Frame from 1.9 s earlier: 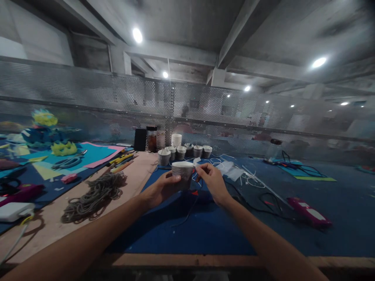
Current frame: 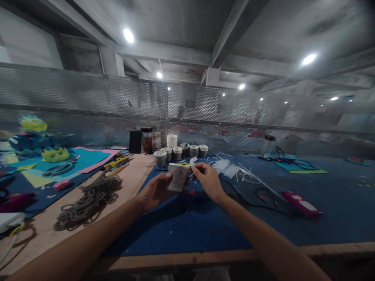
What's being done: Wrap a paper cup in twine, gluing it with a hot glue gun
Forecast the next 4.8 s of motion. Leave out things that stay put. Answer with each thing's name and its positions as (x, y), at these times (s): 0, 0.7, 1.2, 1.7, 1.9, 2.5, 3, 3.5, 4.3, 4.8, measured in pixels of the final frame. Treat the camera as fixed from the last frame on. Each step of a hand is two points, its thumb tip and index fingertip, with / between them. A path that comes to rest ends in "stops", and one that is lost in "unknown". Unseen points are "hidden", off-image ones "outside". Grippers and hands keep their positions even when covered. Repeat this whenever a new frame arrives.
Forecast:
twine-wrapped paper cup: (179, 177) (181, 177) (181, 179) (181, 179) (180, 178) (180, 178) (179, 178) (180, 178) (171, 168) (165, 167)
blue hot glue gun: (196, 194) (196, 194) (196, 194) (196, 194) (196, 194) (196, 194) (196, 194) (196, 194) (187, 197) (202, 167)
loose strand of grey twine: (188, 209) (187, 210) (187, 209) (188, 210) (188, 209) (189, 207) (191, 207) (190, 208) (168, 189) (164, 202)
left hand: (173, 175)/(184, 171) (178, 175)/(188, 173) (181, 180)/(188, 174) (180, 179)/(187, 173) (179, 179)/(187, 173) (176, 177)/(187, 173) (175, 177)/(185, 172) (179, 177)/(187, 174) (166, 167)/(176, 167) (162, 169)/(168, 168)
right hand: (192, 167)/(192, 170) (192, 168)/(192, 171) (193, 166)/(193, 169) (192, 168)/(193, 171) (192, 169)/(192, 172) (193, 166)/(193, 169) (192, 168)/(192, 171) (189, 171)/(190, 173) (195, 203)/(189, 192) (199, 174)/(198, 173)

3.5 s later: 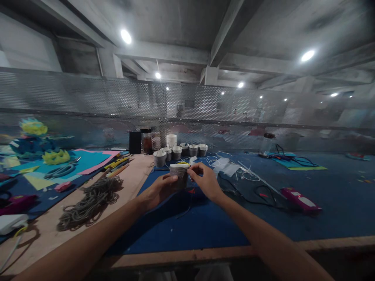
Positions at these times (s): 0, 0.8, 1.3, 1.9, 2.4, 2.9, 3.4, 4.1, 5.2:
twine-wrapped paper cup: (179, 177) (171, 167) (165, 167) (169, 172) (169, 173) stops
blue hot glue gun: (195, 194) (187, 196) (202, 166) (192, 180) (192, 183) (190, 183) (191, 182) (193, 179) (194, 174)
loose strand of grey twine: (190, 206) (168, 189) (165, 201) stops
left hand: (178, 177)/(187, 173) (166, 166)/(175, 166) (161, 169)/(167, 168) (166, 175)/(173, 168) (168, 176)/(173, 168) (169, 175)/(172, 168) (167, 175)/(172, 167) (165, 174)/(171, 166) (161, 173)/(173, 169)
right hand: (189, 170)/(189, 172) (195, 201)/(189, 191) (198, 172)/(198, 172) (193, 187)/(191, 182) (191, 186)/(191, 183) (191, 185)/(191, 185) (193, 186)/(194, 185) (194, 184)/(195, 185) (194, 182)/(198, 185)

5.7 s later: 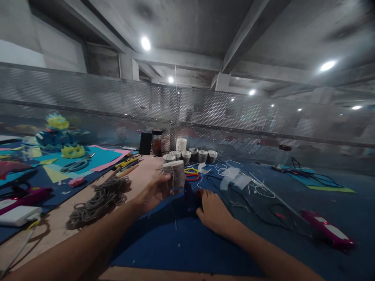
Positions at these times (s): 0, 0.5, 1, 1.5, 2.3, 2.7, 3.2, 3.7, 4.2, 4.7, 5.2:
twine-wrapped paper cup: (174, 176) (185, 178) (187, 182) (190, 185) (189, 186) (192, 190) (190, 189) (191, 191) stops
blue hot glue gun: (193, 198) (198, 201) (206, 205) stops
loose strand of grey twine: (175, 211) (184, 204) (214, 197) (220, 199) (219, 201) (220, 201) (214, 203) (215, 204) (215, 207) stops
left hand: (171, 177)/(178, 170) (188, 181)/(186, 168) (189, 183)/(190, 172) (191, 187)/(194, 175) (187, 185)/(194, 178) (190, 191)/(197, 182) (187, 188)/(196, 181) (186, 190)/(198, 184) (184, 190)/(197, 185) (190, 190)/(201, 185) (192, 193)/(200, 185)
right hand: (201, 206)/(198, 194) (188, 200)/(188, 191) (210, 177)/(205, 183) (216, 172)/(210, 181) (214, 174)/(211, 185) (214, 173)/(211, 183) (210, 178)/(208, 189) stops

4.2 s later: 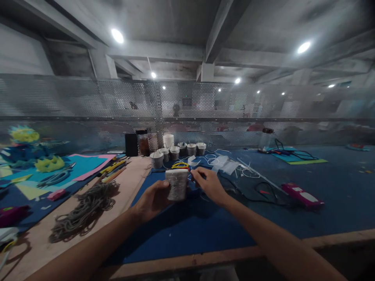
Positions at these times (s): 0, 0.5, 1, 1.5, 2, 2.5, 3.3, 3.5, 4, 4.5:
twine-wrapped paper cup: (176, 185) (179, 185) (179, 185) (178, 183) (167, 174) (160, 180) (160, 180) (161, 181) (162, 197) (152, 210)
blue hot glue gun: (193, 195) (193, 195) (193, 195) (193, 195) (193, 195) (184, 195) (183, 186) (184, 192) (180, 198) (172, 208)
loose strand of grey twine: (201, 194) (202, 195) (200, 196) (198, 196) (172, 203) (166, 184) (164, 184) (165, 184) hidden hidden
left hand: (170, 184)/(183, 177) (175, 183)/(187, 177) (177, 186)/(186, 176) (175, 183)/(184, 174) (161, 174)/(174, 170) (152, 178)/(170, 175) (152, 178)/(168, 173) (154, 179)/(167, 173) (156, 197)/(170, 189) (147, 210)/(162, 198)
right hand: (192, 171)/(193, 181) (192, 169)/(193, 179) (192, 170)/(194, 180) (192, 172)/(192, 183) (185, 192)/(186, 194) (193, 198)/(185, 187) (191, 191)/(187, 182) (191, 195)/(187, 185) (169, 199)/(175, 192) (164, 213)/(169, 205)

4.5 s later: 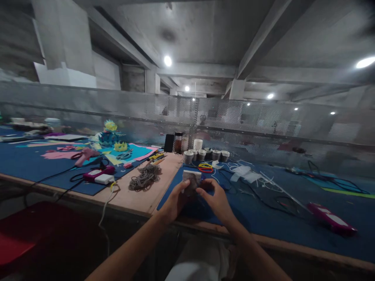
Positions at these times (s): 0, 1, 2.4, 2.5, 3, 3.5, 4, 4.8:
twine-wrapped paper cup: (191, 183) (191, 185) (191, 185) (191, 185) (190, 180) (193, 163) (197, 158) (199, 163)
blue hot glue gun: (205, 186) (205, 186) (205, 186) (205, 186) (207, 184) (209, 183) (211, 178) (217, 168)
loose strand of grey twine: hidden (204, 177) (204, 182) (204, 182) (197, 186) (195, 166) (198, 160) hidden
left hand: (190, 181)/(198, 178) (190, 183)/(197, 180) (189, 183)/(196, 181) (189, 183)/(196, 181) (188, 178)/(196, 176) (188, 159)/(198, 161) (192, 155)/(199, 157) (198, 165)/(203, 162)
right hand: (199, 188)/(201, 185) (208, 176)/(206, 180) (207, 180)/(206, 187) (206, 181)/(206, 188) (203, 187)/(196, 188) (216, 186)/(212, 180) (218, 181)/(214, 177) (215, 172)/(216, 172)

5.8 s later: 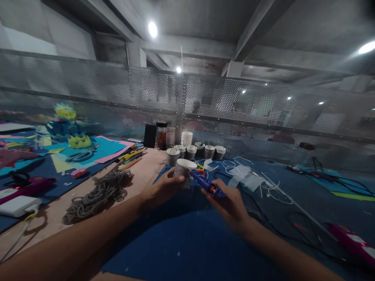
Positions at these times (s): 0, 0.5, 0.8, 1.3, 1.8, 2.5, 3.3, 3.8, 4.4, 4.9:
loose strand of grey twine: hidden hidden hidden hidden hidden hidden (180, 175) (179, 178) (177, 181) (176, 184)
left hand: (185, 178)/(190, 169) (183, 177)/(189, 169) (182, 176)/(189, 169) (180, 174)/(189, 169) (178, 173)/(190, 169) stops

